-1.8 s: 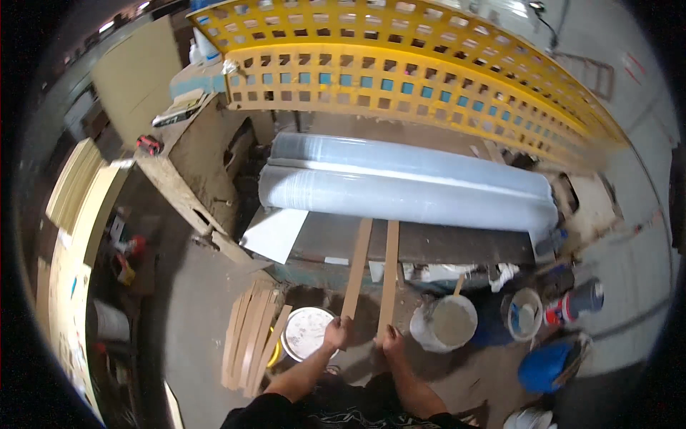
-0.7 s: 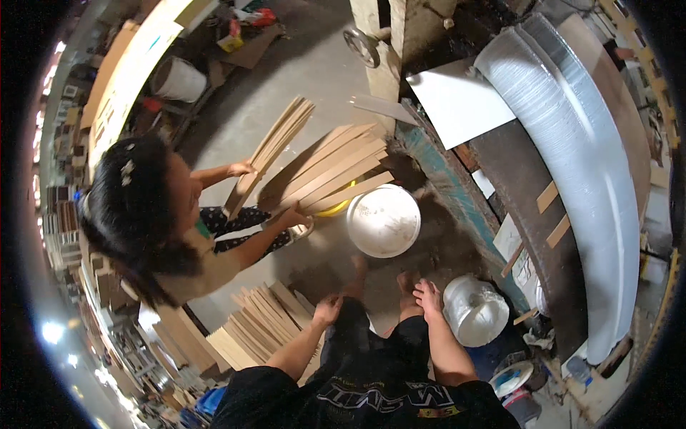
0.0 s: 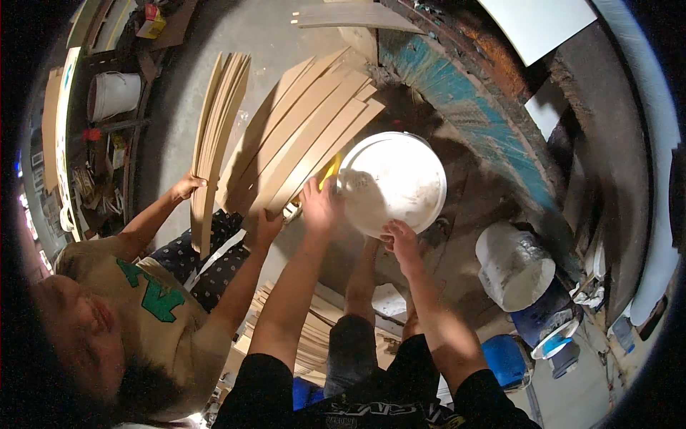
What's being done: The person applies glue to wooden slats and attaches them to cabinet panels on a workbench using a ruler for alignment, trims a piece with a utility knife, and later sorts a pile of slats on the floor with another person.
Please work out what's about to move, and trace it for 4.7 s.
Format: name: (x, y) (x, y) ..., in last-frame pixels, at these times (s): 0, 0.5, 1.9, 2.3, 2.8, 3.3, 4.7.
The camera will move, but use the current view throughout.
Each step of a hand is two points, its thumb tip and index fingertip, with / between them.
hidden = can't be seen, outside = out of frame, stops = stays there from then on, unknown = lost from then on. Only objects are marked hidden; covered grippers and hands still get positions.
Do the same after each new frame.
bunch of wooden slats: (319, 153) (373, 169) (393, 160) (401, 156) (408, 160) (400, 164) (387, 177)
left hand: (340, 192)/(334, 176) (368, 206)/(356, 170) (371, 191)/(366, 174) (362, 191)/(344, 155) (388, 206)/(385, 178) (366, 185)/(354, 161) (464, 335)/(467, 314)
right hand: (387, 224)/(385, 219) (401, 216)/(395, 214) (405, 171)/(408, 164) (400, 197)/(408, 191) (398, 191)/(401, 187) (407, 182)/(409, 180) (492, 356)/(492, 350)

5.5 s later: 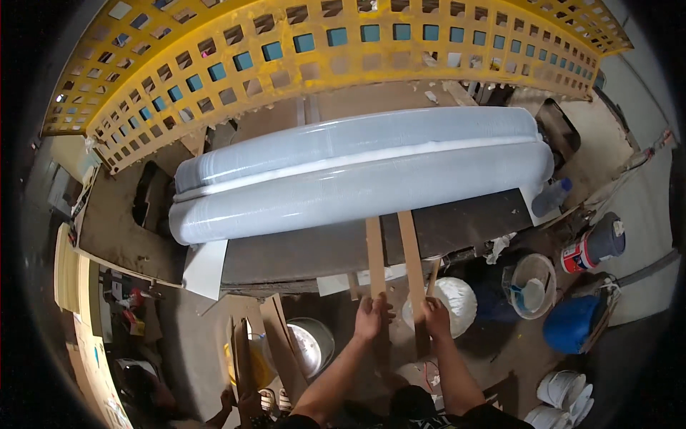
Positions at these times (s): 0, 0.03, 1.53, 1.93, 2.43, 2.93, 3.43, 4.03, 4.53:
angle-cut wooden slat: hidden hidden (246, 357) (250, 356) (258, 385) (330, 349) (303, 326) (292, 309) (272, 285)
angle-cut wooden slat: hidden hidden (299, 330) (308, 331) (334, 345) (382, 313) (361, 309) (344, 304) (318, 280)
left hand: (379, 302)/(382, 310) (377, 302)/(380, 307) (252, 378)/(241, 374) (255, 382)/(243, 376) (281, 403)/(282, 401) (327, 399)/(320, 391) (317, 362)/(320, 365) (301, 362)/(309, 366) (276, 301)/(275, 302)
right hand: (422, 305)/(421, 303) (421, 311)/(419, 310) (298, 369)/(310, 361) (327, 365)/(330, 363) (350, 395)/(353, 398) (391, 381)/(389, 389) (382, 365)/(384, 362) (363, 365)/(360, 360) (329, 295)/(332, 292)

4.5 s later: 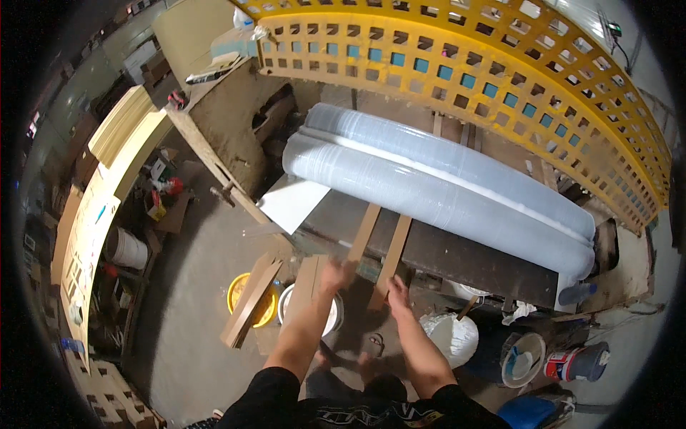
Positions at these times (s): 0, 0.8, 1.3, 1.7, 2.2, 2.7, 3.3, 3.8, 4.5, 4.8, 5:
angle-cut wooden slat: (360, 245) (420, 167) stops
angle-cut wooden slat: (390, 262) (458, 192) (458, 192) (458, 192) (458, 192) (458, 192) (458, 192) (458, 192) (458, 192) (458, 192) (429, 192)
left hand: (357, 259)/(352, 259) (257, 394)/(260, 397) (193, 380)/(196, 381) (168, 351)/(172, 354) (143, 273)/(146, 275) (174, 181)/(177, 185) (215, 141)/(214, 145) (301, 82)/(302, 85) (389, 120)/(395, 123) (424, 131)/(432, 136) (434, 132)/(440, 137)
right hand: (393, 278)/(392, 278) (375, 366)/(377, 368) (241, 335)/(242, 336) (208, 323)/(213, 322) (191, 250)/(192, 248) (203, 234)/(205, 238) (263, 132)/(266, 137) (269, 161)/(270, 166) (302, 117)/(301, 119) (300, 103)/(298, 108) (311, 98)/(307, 104)

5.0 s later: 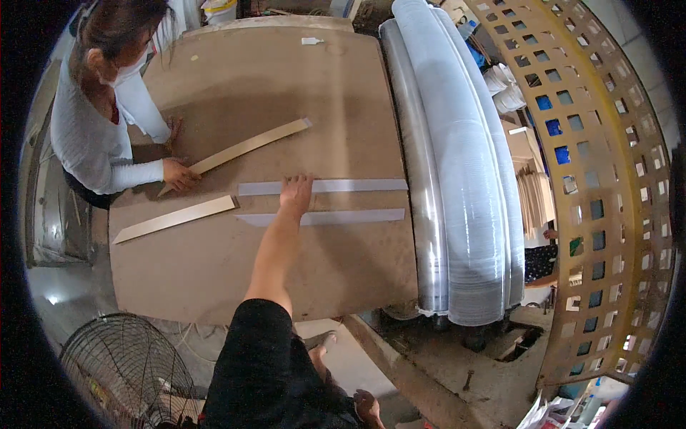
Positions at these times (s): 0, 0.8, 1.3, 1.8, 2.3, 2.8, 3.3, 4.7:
angle-cut wooden slat: (322, 218) (322, 218) (329, 227) (327, 318) (353, 377) (454, 374) (536, 380) (545, 396)
angle-cut wooden slat: (324, 186) (377, 272) (356, 375) (378, 419) outside outside outside outside
left hand: (308, 188)/(311, 177) (356, 309)/(358, 292) (312, 242)/(314, 220) (311, 339)/(308, 324) (356, 383)/(361, 368) (433, 380)/(442, 369) (526, 377)/(530, 372) (536, 423)/outside
right hand: (356, 393)/(359, 389) (378, 296)/(371, 287) (362, 393)/(358, 389) outside outside outside outside outside

